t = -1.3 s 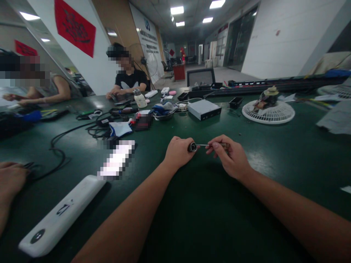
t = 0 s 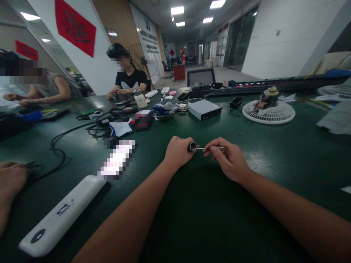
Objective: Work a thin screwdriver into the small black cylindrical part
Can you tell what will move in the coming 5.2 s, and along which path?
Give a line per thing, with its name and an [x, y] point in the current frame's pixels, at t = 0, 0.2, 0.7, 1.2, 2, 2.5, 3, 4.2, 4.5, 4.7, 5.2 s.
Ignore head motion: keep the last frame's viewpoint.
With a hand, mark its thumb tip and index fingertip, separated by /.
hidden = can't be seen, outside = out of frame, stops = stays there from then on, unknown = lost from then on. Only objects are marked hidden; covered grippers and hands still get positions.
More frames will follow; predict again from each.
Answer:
small black cylindrical part: [191, 148] [191, 147] [191, 148] [191, 148] [191, 148] [191, 148] [191, 148] [194, 150] [197, 155] [196, 152] [197, 147]
thin screwdriver: [212, 148] [214, 147] [212, 148] [213, 148] [214, 147] [211, 148] [212, 149] [219, 141] [213, 144] [216, 141] [222, 136]
left hand: [197, 147]/[192, 149] [198, 147]/[192, 149] [198, 147]/[192, 149] [198, 147]/[193, 149] [198, 147]/[192, 149] [198, 148]/[192, 149] [196, 146]/[192, 149] [196, 151]/[196, 149] [199, 156]/[202, 154] [198, 153]/[199, 149] [199, 152]/[200, 146]
right hand: [211, 147]/[206, 149] [214, 144]/[210, 146] [211, 146]/[206, 148] [212, 146]/[208, 149] [213, 144]/[208, 147] [209, 147]/[205, 149] [209, 148]/[206, 150] [211, 144]/[207, 142] [210, 155]/[207, 152] [210, 153]/[209, 149] [208, 149]/[214, 144]

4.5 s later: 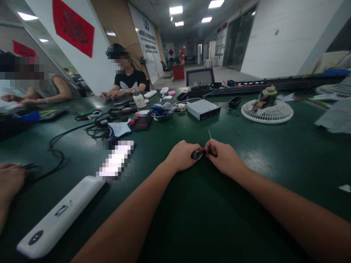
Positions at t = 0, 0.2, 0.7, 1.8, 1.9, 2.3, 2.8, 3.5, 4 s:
small black cylindrical part: [196, 155] [195, 152] [196, 147] [198, 153] [198, 152] [191, 144] stops
thin screwdriver: [212, 144] [215, 141] [220, 135] [216, 140] [216, 140] [215, 141] [212, 148] stops
left hand: [198, 156]/[201, 154] [197, 153]/[198, 149] [198, 152]/[198, 146] [202, 158]/[202, 152] [202, 156]/[202, 149] [196, 147]/[194, 142] [194, 147]/[192, 142] [195, 147]/[194, 144] [194, 148]/[191, 146]
right hand: [209, 155]/[206, 152] [208, 153]/[208, 149] [206, 149]/[212, 144] [204, 153]/[210, 149] [205, 149]/[208, 148] [214, 141]/[206, 138] [210, 145]/[201, 147] stops

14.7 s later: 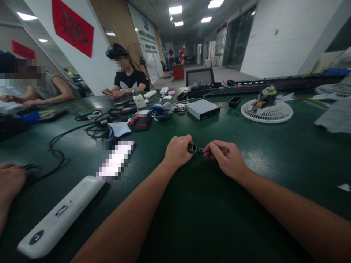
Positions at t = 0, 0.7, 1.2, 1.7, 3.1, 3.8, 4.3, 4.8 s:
thin screwdriver: [213, 150] [218, 142] [211, 144] [220, 135] [215, 142] [213, 146] stops
right hand: [209, 145]/[204, 152] [210, 141]/[206, 141] [208, 155]/[203, 152] [207, 150]/[211, 144] [214, 140]/[206, 139] [211, 141]/[203, 145] [212, 141]/[204, 148] [210, 144]/[202, 150]

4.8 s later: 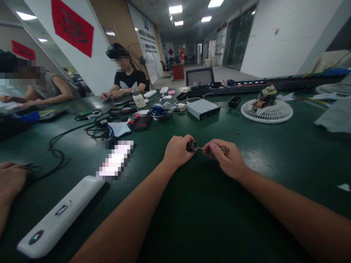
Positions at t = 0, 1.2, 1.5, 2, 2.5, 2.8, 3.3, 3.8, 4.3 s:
right hand: [210, 144]/[202, 150] [211, 143]/[205, 152] [211, 143]/[203, 150] [211, 143]/[203, 149] [212, 142]/[204, 150] [209, 145]/[204, 154] [210, 142]/[204, 152] [212, 141]/[207, 151] [218, 137]/[210, 148]

